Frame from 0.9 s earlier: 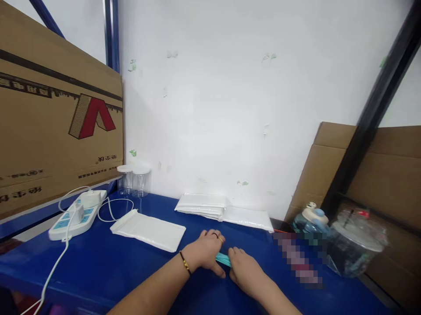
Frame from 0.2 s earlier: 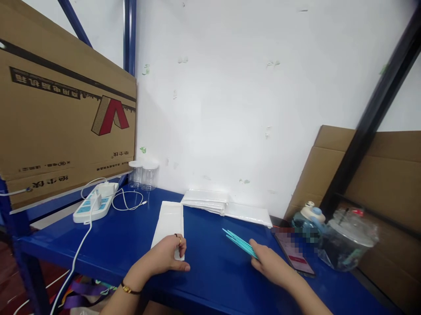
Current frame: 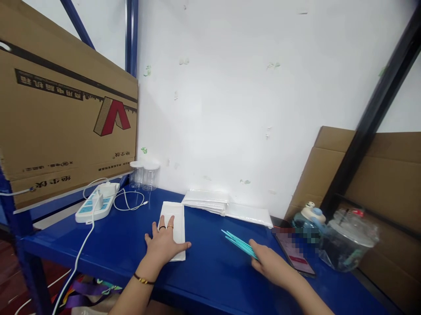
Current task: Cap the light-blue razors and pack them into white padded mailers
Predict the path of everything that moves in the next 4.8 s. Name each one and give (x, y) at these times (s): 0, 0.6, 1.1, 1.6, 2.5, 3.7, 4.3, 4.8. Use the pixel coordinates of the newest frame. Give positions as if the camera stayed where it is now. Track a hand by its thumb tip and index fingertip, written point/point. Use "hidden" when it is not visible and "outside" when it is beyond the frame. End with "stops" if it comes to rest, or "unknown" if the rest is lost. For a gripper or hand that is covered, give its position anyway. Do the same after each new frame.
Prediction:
white padded mailer: (171, 227) (174, 243) (192, 247) (186, 247) (185, 257) (180, 249) (207, 231) (209, 211)
bunch of light-blue razors: (241, 244) (238, 245) (241, 243) (244, 248) (243, 252) (226, 254) (230, 217) (226, 199)
left hand: (187, 244)/(175, 222) (180, 254)/(178, 218) (188, 264)/(202, 229) (217, 272)/(219, 232) (201, 297)/(221, 241) (201, 276)/(216, 235) (229, 231)/(226, 205) (224, 214)/(214, 187)
right hand: (256, 260)/(248, 250) (255, 258)/(247, 250) (261, 246)/(251, 242) (265, 251)/(256, 247) (264, 249)/(257, 247) (242, 251)/(236, 248) (229, 209)/(226, 209) (235, 187)/(226, 183)

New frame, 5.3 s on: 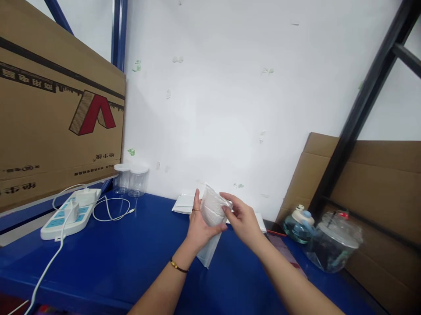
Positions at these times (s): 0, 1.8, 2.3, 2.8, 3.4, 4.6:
white padded mailer: (212, 224) (245, 215) (240, 215) (246, 214) stops
white padded mailer: (185, 202) (185, 202) (185, 202) (202, 194) (207, 231) (178, 206)
right hand: (225, 210)/(220, 196) (262, 212)/(263, 211) (245, 210)/(244, 203) (223, 201)/(218, 199) (241, 259)/(226, 253) (222, 252)/(223, 244)

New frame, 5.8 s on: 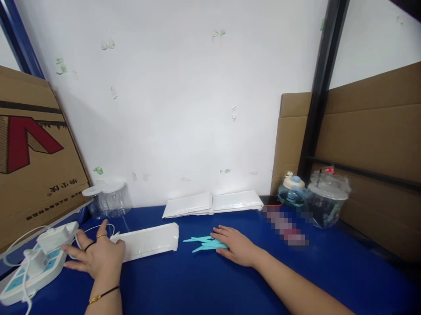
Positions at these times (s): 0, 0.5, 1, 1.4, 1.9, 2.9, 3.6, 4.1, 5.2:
bunch of light-blue razors: (208, 243) (208, 245) (224, 244) stops
left hand: (121, 233)/(111, 223) (177, 234)/(175, 222) (207, 233)/(207, 233) (210, 242)/(208, 236) (207, 230)/(207, 230) (205, 232)/(205, 232) (214, 233)/(213, 236) (202, 227)/(202, 223) (201, 224)/(200, 222)
right hand: (218, 251)/(210, 234) (218, 248)/(210, 231) (219, 231)/(220, 230) (224, 241)/(222, 233) (224, 230)/(224, 230) (231, 228)/(232, 229) (233, 234)/(233, 233) (239, 229)/(239, 227) (232, 224)/(230, 223)

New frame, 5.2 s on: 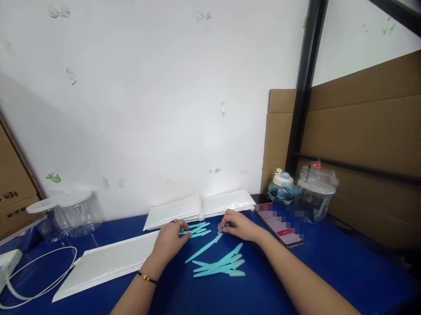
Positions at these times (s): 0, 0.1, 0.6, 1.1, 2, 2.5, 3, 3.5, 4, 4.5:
light-blue razor: hidden hidden hidden hidden hidden (217, 277) (213, 260) (194, 241) hidden hidden
light-blue razor: hidden hidden hidden hidden hidden (219, 270) (219, 270) (219, 270) (215, 261) (194, 240)
left hand: (189, 235)/(188, 233) (197, 242)/(195, 239) (192, 242)/(192, 243) (203, 245)/(201, 245) (206, 255)/(204, 253) (187, 238)/(187, 236) (211, 261)/(208, 261) (187, 237)/(187, 239) (208, 261)/(207, 261) (192, 237)/(190, 240)
right hand: (225, 231)/(223, 229) (221, 237)/(219, 234) (221, 240)/(223, 238) (240, 256)/(236, 249) (234, 263)/(232, 256) (229, 232)/(229, 230) (229, 262)/(228, 255) (227, 234)/(229, 232) (229, 248)/(228, 246) (233, 229)/(233, 229)

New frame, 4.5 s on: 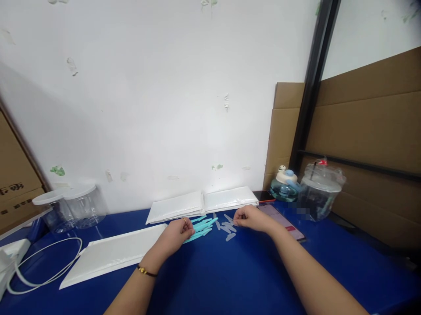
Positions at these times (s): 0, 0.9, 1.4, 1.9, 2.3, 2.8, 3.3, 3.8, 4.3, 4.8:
light-blue razor: hidden (202, 222) (206, 225) (208, 257) (210, 260) stops
light-blue razor: hidden hidden hidden hidden hidden (199, 234) (200, 235) (207, 244) (207, 245) (208, 250)
clear razor cap: hidden (226, 215) (220, 221) (226, 252) (228, 256) stops
clear razor cap: hidden hidden hidden hidden hidden hidden (222, 230) (222, 240) (221, 239) (220, 247)
left hand: (194, 231)/(192, 234) (197, 224)/(198, 236) (197, 227)/(198, 240) (206, 246)/(202, 252) (192, 239)/(194, 234) (193, 238)/(195, 235) (193, 235)/(194, 238) (202, 245)/(202, 249) (202, 244)/(203, 249) (208, 248)/(207, 249)
right hand: (235, 224)/(235, 225) (228, 217)/(227, 220) (224, 221)/(223, 223) (231, 252)/(227, 251) (232, 231)/(230, 228) (229, 230)/(227, 231) (229, 230)/(228, 232) (232, 242)/(229, 244) stops

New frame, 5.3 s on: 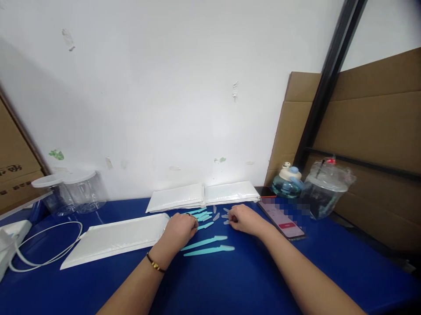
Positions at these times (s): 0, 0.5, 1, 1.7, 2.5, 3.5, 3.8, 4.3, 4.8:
light-blue razor: (201, 227) (206, 230) (207, 234) (204, 238) stops
light-blue razor: hidden hidden hidden (200, 223) (206, 231) (206, 234) stops
clear razor cap: (227, 222) (221, 227) (219, 232) (220, 235) stops
clear razor cap: hidden hidden hidden (225, 217) (219, 228) (221, 232) stops
right hand: (233, 223)/(232, 226) (229, 227)/(227, 232) (226, 226)/(223, 230) (235, 226)/(230, 228) (228, 228)/(225, 234) (225, 222)/(224, 223) (225, 221)/(221, 218) (225, 224)/(223, 226) (226, 223)/(221, 226)

